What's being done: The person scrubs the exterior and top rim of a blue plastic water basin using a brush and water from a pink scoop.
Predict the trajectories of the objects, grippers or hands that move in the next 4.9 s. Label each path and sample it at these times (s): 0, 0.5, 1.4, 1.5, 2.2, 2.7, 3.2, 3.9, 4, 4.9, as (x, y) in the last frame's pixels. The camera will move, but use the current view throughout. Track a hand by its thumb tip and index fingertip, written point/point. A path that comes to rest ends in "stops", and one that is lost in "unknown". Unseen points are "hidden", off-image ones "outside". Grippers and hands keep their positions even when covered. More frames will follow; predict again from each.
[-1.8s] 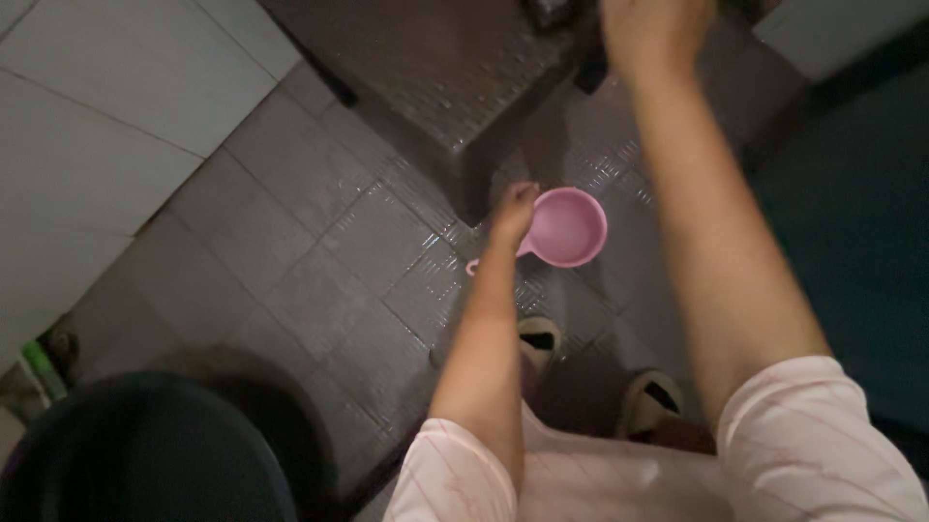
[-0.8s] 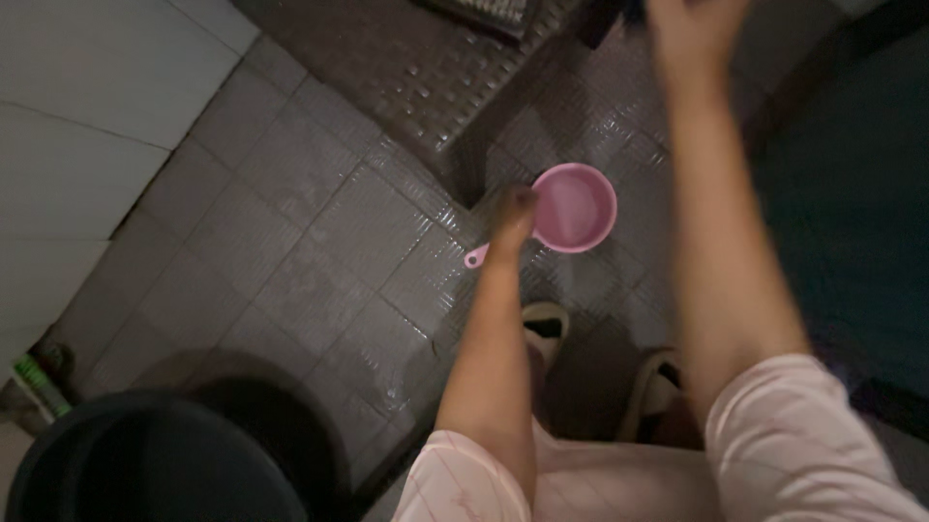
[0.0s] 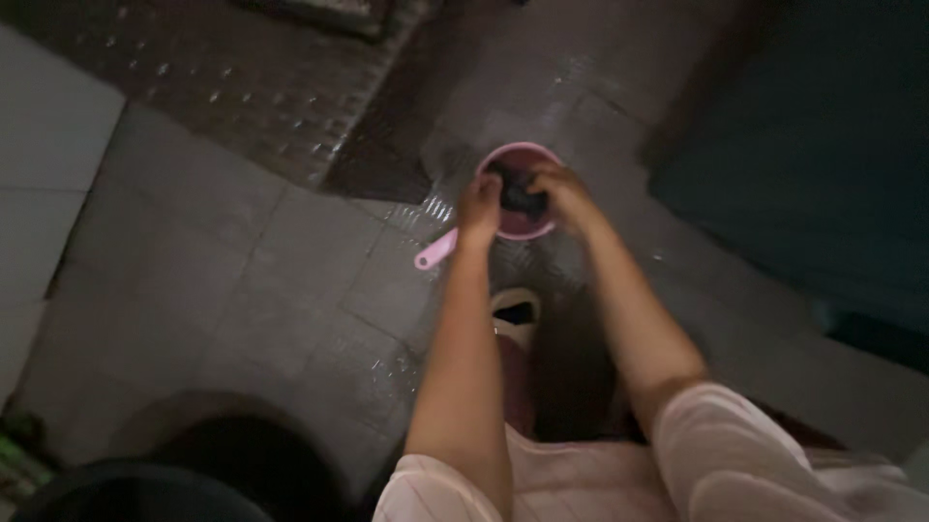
pink plastic water scoop: (511, 200) (511, 200) (511, 200) (511, 200) (511, 200) (511, 200) (511, 200) (511, 200) (533, 216) (632, 264)
yellow and black scouring sponge: (518, 191) (758, 213) (707, 193) (675, 194) (633, 195) (733, 234) (641, 197) (660, 193) (603, 201) (675, 260)
left hand: (496, 179)/(497, 179) (674, 156)/(673, 157) (609, 191)/(596, 187) (601, 193)/(588, 188) (604, 193)/(596, 192) (626, 195)/(614, 187) (592, 191)/(589, 190) (490, 212)/(477, 203) (498, 230)/(491, 225) (579, 245)/(573, 228)
right hand: (528, 187)/(524, 174) (753, 230)/(753, 215) (720, 224)/(709, 199) (698, 248)/(691, 212) (641, 236)/(627, 201) (719, 265)/(720, 247) (646, 241)/(640, 203) (656, 216)/(650, 197) (615, 224)/(607, 196) (714, 271)/(696, 257)

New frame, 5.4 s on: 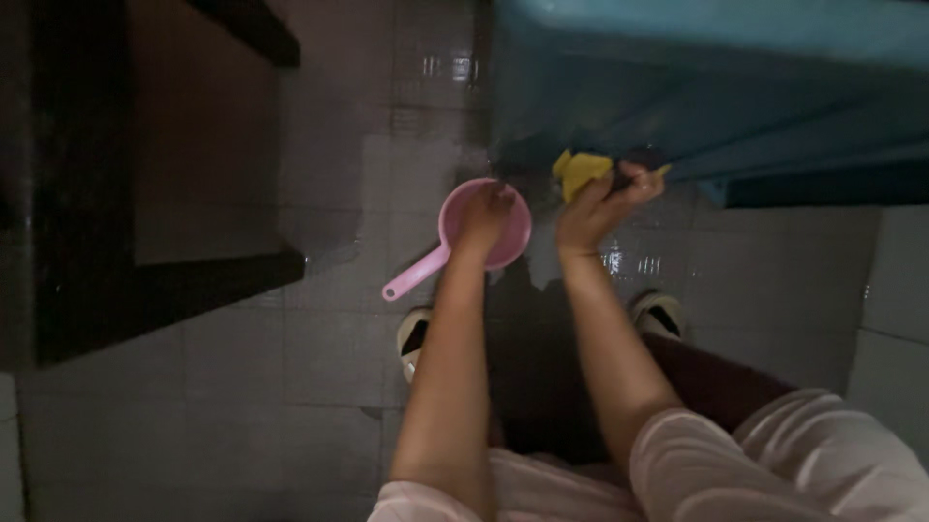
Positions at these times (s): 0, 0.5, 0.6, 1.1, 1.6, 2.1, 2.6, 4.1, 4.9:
yellow and black scouring sponge: (592, 175) (555, 191) (560, 199) (648, 177) (537, 234) (569, 224) (625, 208) (564, 213) hidden
left hand: (507, 207)/(510, 189) (503, 204)/(502, 192) (504, 203)/(502, 193) (517, 192)/(514, 185) (484, 201)/(481, 194) (471, 198)/(467, 195) (548, 203)/(554, 196) (557, 218)/(560, 212) (558, 225)/(558, 221)
right hand: (610, 174)/(624, 168) (572, 177)/(568, 174) (577, 176)/(570, 172) (661, 187)/(676, 182) (564, 212)/(554, 207) (467, 224)/(469, 219) (631, 213)/(647, 205) (613, 192)/(589, 189) (684, 187)/(668, 187)

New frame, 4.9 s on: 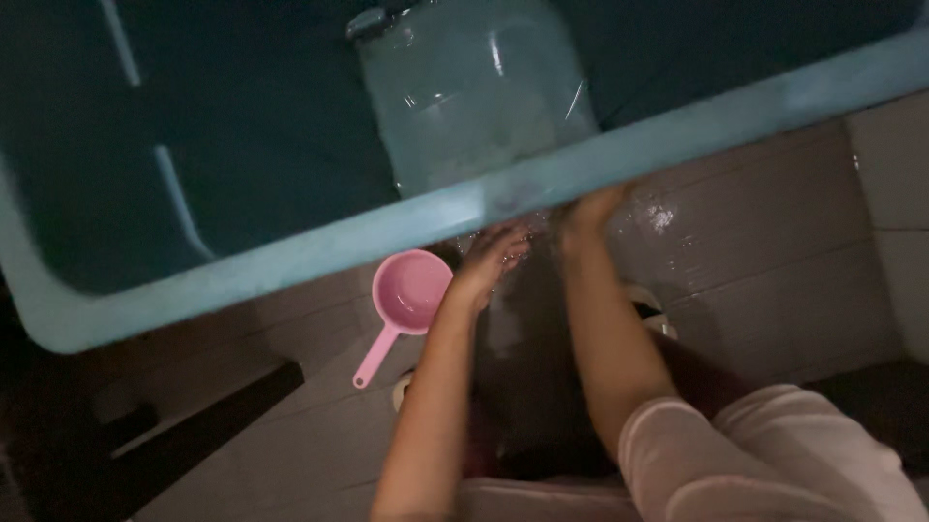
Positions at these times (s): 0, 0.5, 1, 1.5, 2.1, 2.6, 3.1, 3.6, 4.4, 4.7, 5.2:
yellow and black scouring sponge: hidden hidden hidden hidden hidden hidden hidden (557, 214) (495, 205) (531, 199) (534, 205)
left hand: (517, 230)/(523, 221) (506, 236)/(512, 233) (502, 241)/(502, 235) (478, 236)/(487, 240) (471, 240)/(473, 231) (466, 230)/(477, 232) (463, 231)/(472, 231) (469, 239)/(471, 222) (464, 235)/(470, 226) (450, 239)/(459, 230) (449, 240)/(457, 233)
right hand: (633, 149)/(628, 149) (653, 125)/(639, 120) (587, 138)/(570, 134) (539, 154)/(523, 152) (579, 150)/(564, 145) (566, 161)/(551, 157) (557, 182)/(548, 172) (567, 188)/(552, 176) (516, 194)/(510, 191) (540, 181)/(535, 175) (536, 193)/(531, 187)

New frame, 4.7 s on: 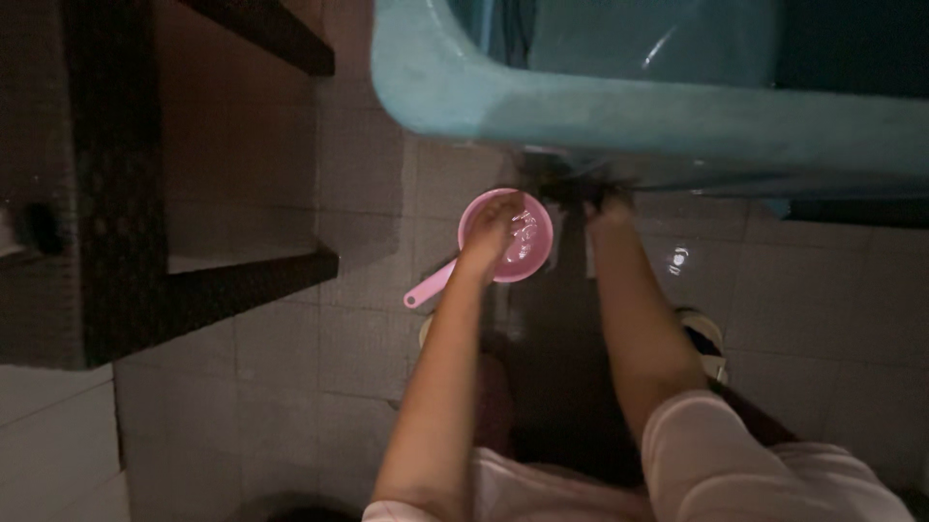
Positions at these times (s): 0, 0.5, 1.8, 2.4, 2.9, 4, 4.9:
pink plastic water scoop: (499, 241) (499, 241) (495, 265) (419, 257) (419, 257) (480, 228) (700, 212)
yellow and black scouring sponge: (592, 190) (588, 199) (475, 298) (269, 356) (253, 297) hidden outside
left hand: (516, 203)/(525, 197) (514, 204)/(521, 199) (459, 265)/(450, 259) (446, 129)/(487, 121) (453, 114)/(478, 104) (431, 248)/(420, 239) (437, 91)/(451, 79)
right hand: (610, 175)/(604, 167) (602, 185)/(597, 177) (508, 239)/(511, 236) (466, 148)/(463, 130) (429, 126)/(432, 111) (503, 249)/(506, 244) (699, 178)/(678, 151)

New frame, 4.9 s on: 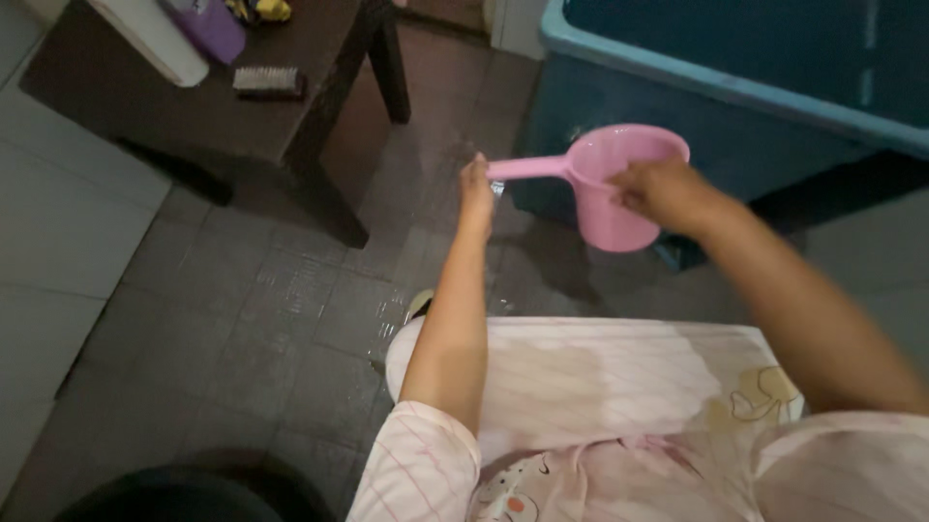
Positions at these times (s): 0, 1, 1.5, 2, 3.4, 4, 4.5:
pink plastic water scoop: (618, 183) (700, 283) (704, 256) (710, 245) (648, 224) (534, 210) (456, 160)
left hand: (479, 156)/(483, 158) (545, 192)/(533, 185) (561, 203)/(554, 190) (572, 217)/(553, 174) (558, 224)/(554, 187) (474, 239)/(466, 246) (452, 223)/(445, 237)
right hand: (621, 202)/(610, 191) (698, 272)/(688, 253) (701, 255)/(696, 236) (715, 221)/(713, 202) (628, 185)/(621, 178) (586, 217)/(582, 197) (529, 208)/(521, 202)

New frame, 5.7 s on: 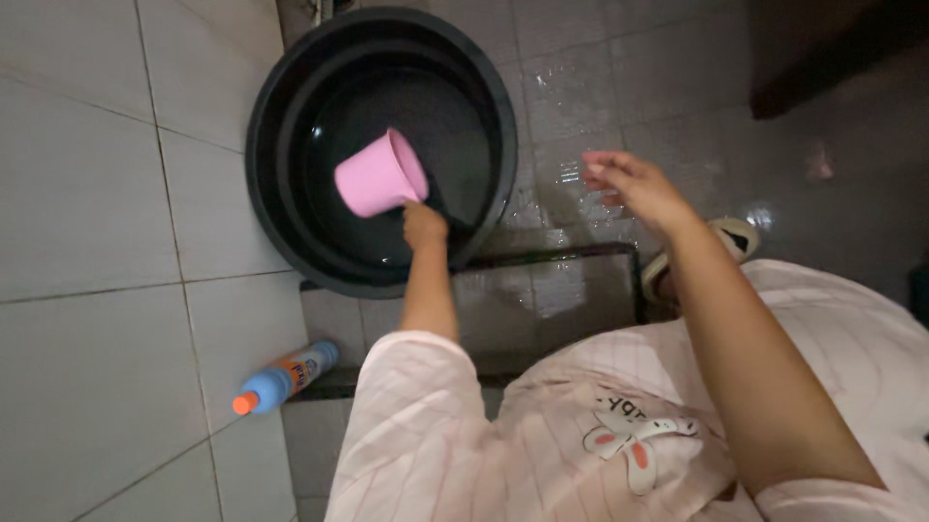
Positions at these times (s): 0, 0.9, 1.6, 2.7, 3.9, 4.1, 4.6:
pink plastic water scoop: (383, 175) (480, 124) outside hidden hidden hidden outside
left hand: (426, 209)/(413, 206) (487, 173)/(482, 174) outside unknown
right hand: (597, 168)/(588, 158) (642, 173)/(632, 163) outside unknown

